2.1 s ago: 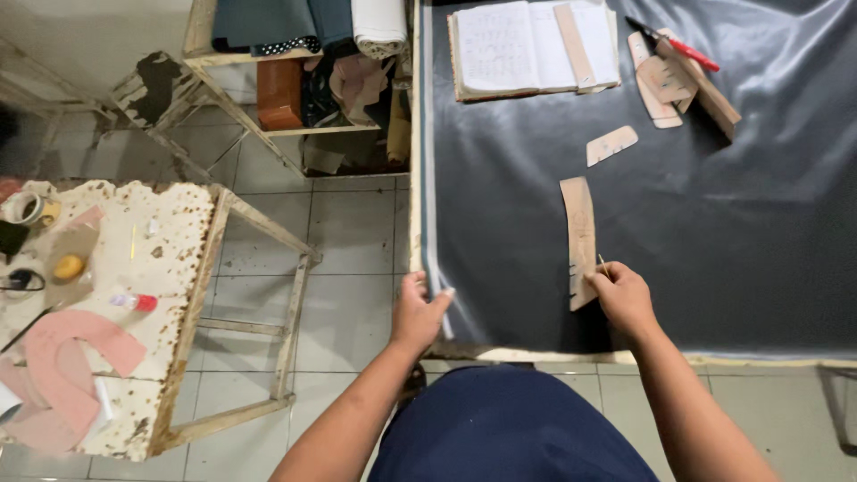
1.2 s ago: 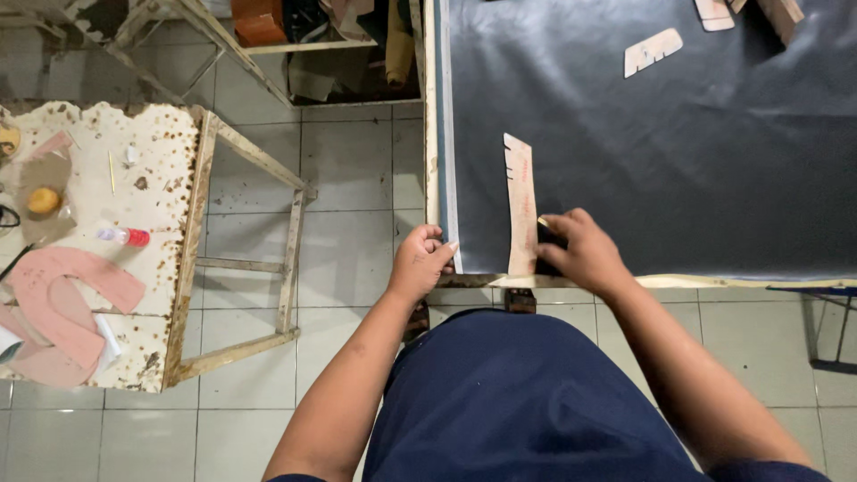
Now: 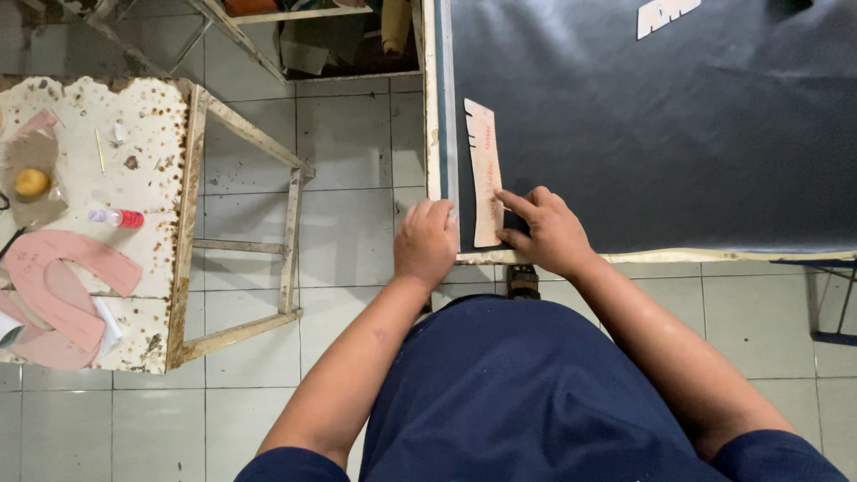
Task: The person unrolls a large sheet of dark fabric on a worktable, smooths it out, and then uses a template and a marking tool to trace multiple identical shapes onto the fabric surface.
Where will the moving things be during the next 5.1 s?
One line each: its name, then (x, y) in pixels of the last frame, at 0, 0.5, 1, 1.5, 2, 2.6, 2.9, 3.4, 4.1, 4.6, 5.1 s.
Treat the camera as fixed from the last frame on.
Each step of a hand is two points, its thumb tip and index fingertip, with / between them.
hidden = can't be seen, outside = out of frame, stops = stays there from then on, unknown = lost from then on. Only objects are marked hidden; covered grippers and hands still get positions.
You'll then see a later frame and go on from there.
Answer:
thin gold marking pen: hidden hidden hidden hidden (510, 214) (511, 218) (511, 219) (511, 218) (493, 173) (479, 178) (479, 181)
left hand: (454, 222)/(451, 208) (461, 229)/(448, 220) (453, 229)/(445, 207) (469, 232)/(473, 194) (470, 234)/(476, 196) (470, 237)/(477, 199) (470, 238)/(476, 200) (472, 229)/(486, 199) (508, 239)/(501, 204) (511, 243)/(503, 227) (511, 240)/(504, 219)
right hand: (502, 234)/(500, 193) (500, 236)/(497, 198) (495, 236)/(497, 195) (497, 238)/(502, 190) (496, 240)/(504, 192) (498, 243)/(503, 195) (497, 244)/(504, 197) (498, 241)/(504, 194) (485, 171)/(489, 170) (471, 183)/(474, 183) (473, 185)/(475, 183)

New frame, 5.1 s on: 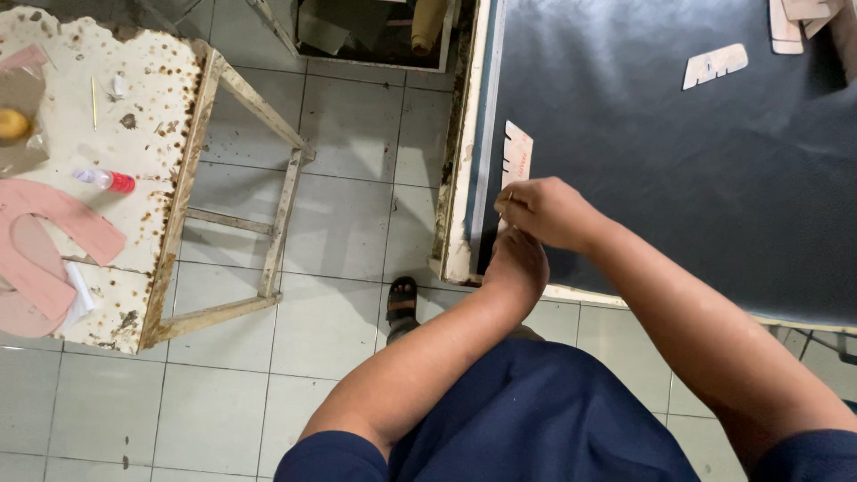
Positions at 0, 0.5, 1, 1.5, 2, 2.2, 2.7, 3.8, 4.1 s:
long notched cardboard template: (514, 175) (513, 192) (512, 187) (513, 186) (512, 189) (512, 189) (514, 190) (517, 198) (518, 197)
thin gold marking pen: (508, 201) (512, 165) (512, 159) (513, 143) (516, 127) (509, 125) (524, 123) (533, 255) (529, 271)
left hand: (522, 261)/(518, 239) (527, 224)/(504, 192) (513, 225)/(507, 186) (506, 236)/(515, 198) (509, 227)/(514, 206) (506, 228)/(512, 204) (518, 212)/(514, 191) (504, 247)/(514, 201) (505, 251)/(517, 200)
right hand: (502, 205)/(502, 201) (514, 165)/(511, 162) (514, 159)/(515, 155) (512, 144)/(514, 142) (515, 130)/(516, 127) (511, 120)/(512, 119) (529, 120)/(528, 117) (539, 266)/(538, 257) (538, 281)/(535, 272)

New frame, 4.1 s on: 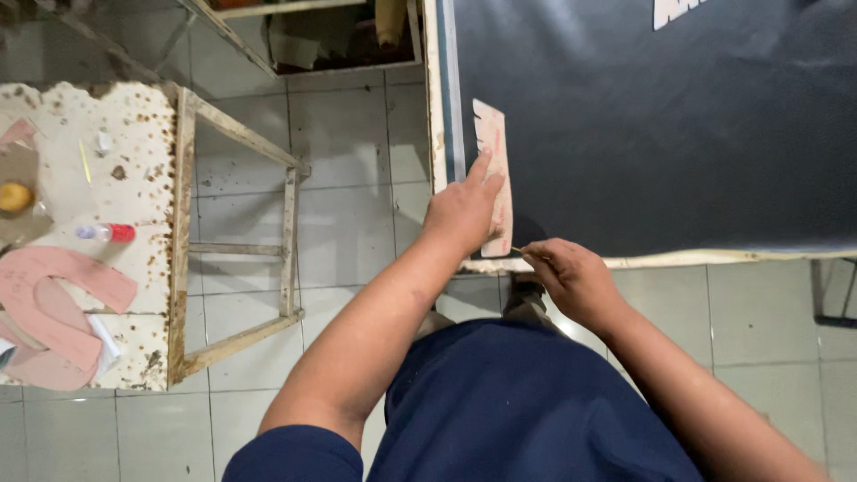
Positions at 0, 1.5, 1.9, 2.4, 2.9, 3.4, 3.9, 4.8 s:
long notched cardboard template: (498, 177) (495, 174) (492, 174) (478, 174) (532, 182) (532, 169) stops
thin gold marking pen: (521, 250) (491, 190) (544, 214) (540, 219) hidden hidden hidden hidden
left hand: (496, 234)/(498, 180) (476, 181)/(493, 170) (499, 212)/(481, 199) (498, 212)/(484, 192) (500, 192)/(508, 166) (515, 236)/(516, 181) stops
right hand: (531, 259)/(528, 251) (500, 196)/(503, 191) (538, 216)/(519, 214) (539, 218)/(517, 214) (566, 210)/(557, 209) (543, 211)/(550, 191) (544, 236)/(546, 189) (543, 237)/(546, 191)

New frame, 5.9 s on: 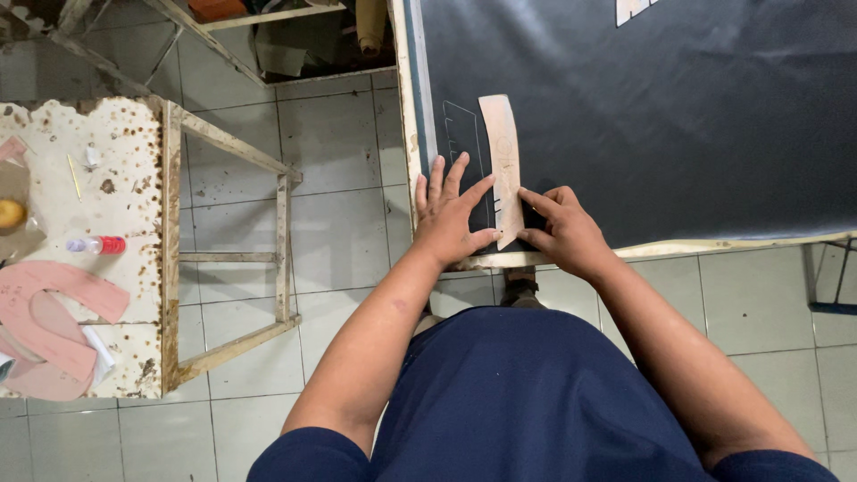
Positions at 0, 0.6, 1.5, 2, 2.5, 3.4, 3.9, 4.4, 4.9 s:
long notched cardboard template: (505, 170) (506, 170) (505, 174) (506, 146) (509, 159) (514, 167) (514, 170) stops
thin gold marking pen: hidden hidden (501, 160) (491, 171) (482, 89) (531, 174) (538, 231) (522, 252) (517, 233)
left hand: (497, 239)/(493, 181) (497, 239)/(493, 181) (516, 228)/(513, 194) (527, 221)/(520, 213) (512, 216)/(515, 202) (505, 212)/(508, 172) (510, 223)/(510, 174) (512, 221)/(513, 176) (509, 206)/(513, 180)
right hand: (521, 234)/(522, 189) (521, 234)/(521, 189) (503, 162)/(504, 157) (492, 171)/(495, 170) (482, 88)/(483, 88) (534, 175)/(531, 170) (544, 236)/(542, 229) (524, 258)/(520, 251) (525, 236)/(524, 230)

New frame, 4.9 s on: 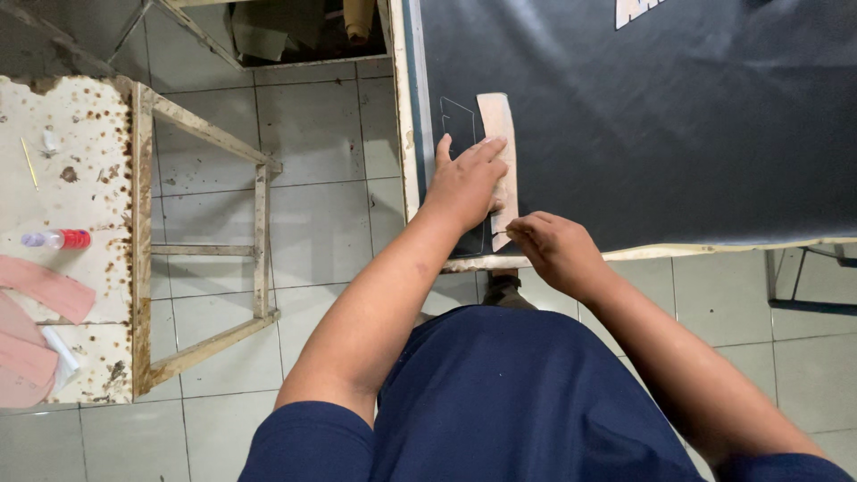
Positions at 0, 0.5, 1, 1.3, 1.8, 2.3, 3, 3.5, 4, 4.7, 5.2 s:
long notched cardboard template: (506, 170) (506, 168) (506, 169) (505, 164) (493, 167) (546, 195) (530, 173) stops
thin gold marking pen: (503, 232) (503, 208) (503, 197) (495, 184) (541, 220) (588, 203) (557, 206) stops
left hand: (495, 204)/(499, 178) (488, 182)/(498, 178) (495, 173)/(500, 173) (492, 174)/(499, 175) (495, 196)/(475, 178) (510, 170)/(508, 170) (516, 222)/(517, 167) stops
right hand: (511, 235)/(510, 229) (507, 213)/(507, 207) (505, 200)/(505, 196) (500, 192)/(500, 187) (535, 207)/(517, 208) (581, 192)/(555, 204) (541, 216)/(547, 202) (545, 215)/(548, 199) stops

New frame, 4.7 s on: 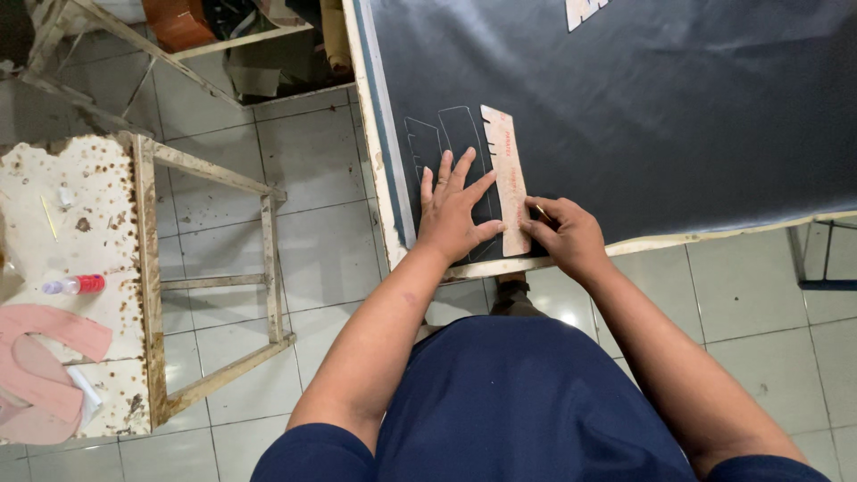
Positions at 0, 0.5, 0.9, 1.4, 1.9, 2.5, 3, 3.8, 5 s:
long notched cardboard template: (509, 181) (509, 180) (509, 177) (504, 163) (511, 177) (509, 174) (507, 172) (508, 171) (512, 179)
thin gold marking pen: (542, 213) (542, 213) (540, 209) (499, 183) (497, 142) (497, 135) (486, 115) (487, 98) (540, 250)
left hand: (502, 228)/(494, 174) (503, 229)/(495, 175) (502, 224)/(508, 207) (529, 241)/(520, 220) (528, 217)/(520, 196) (515, 220)/(519, 199) (512, 221)/(516, 203) (510, 214)/(516, 201) (513, 232)/(514, 201)
right hand: (525, 224)/(527, 201) (526, 224)/(528, 201) (525, 212)/(530, 196) (491, 184)/(496, 180) (495, 145)/(497, 142) (497, 132)/(497, 131) (487, 113)/(490, 112) (485, 96)/(488, 94) (547, 257)/(546, 250)

